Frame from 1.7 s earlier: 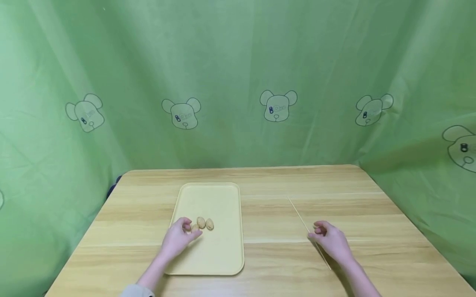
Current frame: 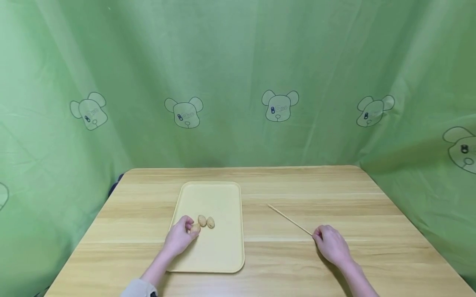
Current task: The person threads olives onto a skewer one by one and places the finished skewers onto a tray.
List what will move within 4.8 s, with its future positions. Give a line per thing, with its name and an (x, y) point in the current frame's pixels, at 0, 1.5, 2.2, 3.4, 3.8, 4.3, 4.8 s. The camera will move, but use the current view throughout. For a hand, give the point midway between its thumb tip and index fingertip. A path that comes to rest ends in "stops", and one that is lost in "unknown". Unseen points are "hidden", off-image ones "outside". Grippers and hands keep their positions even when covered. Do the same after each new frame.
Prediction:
thin wooden skewer: (301, 228) (276, 230) (262, 236) (254, 238) (254, 237) (257, 239) (264, 232)
tan olive: (196, 228) (204, 226) (211, 227) (213, 231) (214, 230) (219, 231) (214, 226)
left hand: (208, 227) (220, 224) (223, 226) (225, 229) (225, 229) (230, 230) (225, 225)
right hand: (325, 235) (303, 237) (297, 242) (298, 245) (299, 244) (298, 244) (297, 237)

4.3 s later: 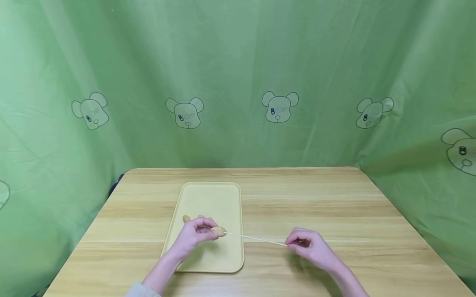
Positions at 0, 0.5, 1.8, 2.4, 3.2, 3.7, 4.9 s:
thin wooden skewer: (257, 238) (263, 232) (258, 232) (255, 232) (249, 232) (247, 234) (237, 237)
tan olive: (219, 231) (213, 225) (217, 228) (223, 229) (228, 230) (231, 232) (237, 237)
left hand: (229, 230) (224, 225) (228, 227) (233, 227) (238, 228) (241, 230) (247, 235)
right hand: (298, 244) (297, 237) (297, 236) (295, 237) (288, 238) (285, 238) (274, 240)

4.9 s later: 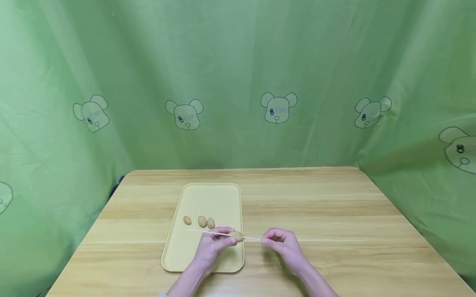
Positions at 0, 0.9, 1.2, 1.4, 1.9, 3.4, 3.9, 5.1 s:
thin wooden skewer: (237, 237) (234, 237) (234, 237) (234, 237) (236, 236) (258, 218) stops
tan olive: (237, 237) (241, 239) (242, 239) (243, 239) (244, 238) (265, 224) (269, 225) (269, 227)
left hand: (246, 234) (252, 236) (253, 237) (253, 236) (254, 235) (205, 213) (198, 214) (202, 216)
right hand: (274, 240) (272, 240) (271, 240) (271, 240) (270, 240) (291, 229) (295, 230) (295, 232)

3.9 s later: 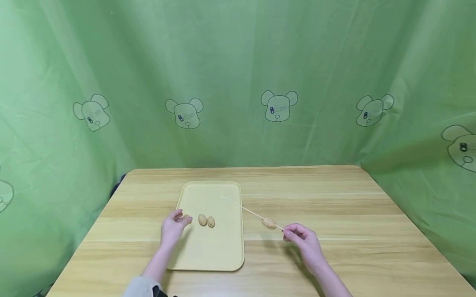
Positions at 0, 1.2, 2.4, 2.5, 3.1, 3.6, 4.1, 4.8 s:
thin wooden skewer: (261, 217) (260, 219) (262, 225) (262, 226) (262, 232) (262, 234) stops
tan olive: (269, 224) (269, 226) (272, 232) (271, 233) (273, 238) (273, 239) stops
tan olive: hidden (188, 218) (212, 217) stops
left hand: (198, 213) (202, 215) (225, 216) stops
right hand: (295, 229) (295, 232) (297, 236) (297, 238) (300, 241) (301, 242) (300, 241) (305, 243)

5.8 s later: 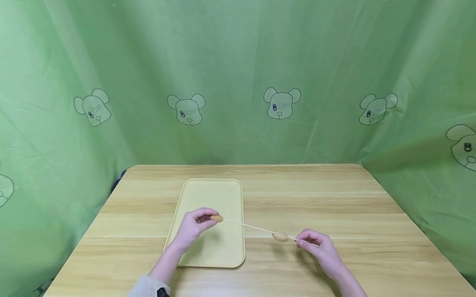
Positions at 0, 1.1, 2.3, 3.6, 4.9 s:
tan olive: (216, 219) (222, 224) (221, 227) (221, 228) (220, 222)
left hand: (230, 217) (234, 223) (233, 225) (235, 227) (232, 220)

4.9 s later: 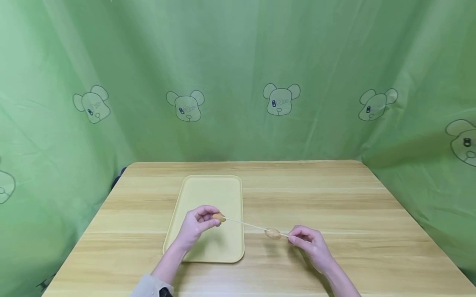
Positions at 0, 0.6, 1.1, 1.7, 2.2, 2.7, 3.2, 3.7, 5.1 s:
thin wooden skewer: (263, 229) (261, 228) (261, 227) (260, 227) (247, 230) (246, 226) (244, 228) (244, 227) (251, 219)
tan olive: (272, 233) (270, 234) (271, 232) (269, 232) (258, 235) (257, 231) (253, 231) (253, 232) (258, 225)
tan olive: (219, 218) (218, 217) (218, 218) (216, 219) (223, 220) (229, 222) (233, 226) (236, 226) (243, 220)
right hand: (301, 237) (297, 239) (298, 237) (296, 236) (289, 238) (284, 235) (281, 235) (281, 235) (285, 228)

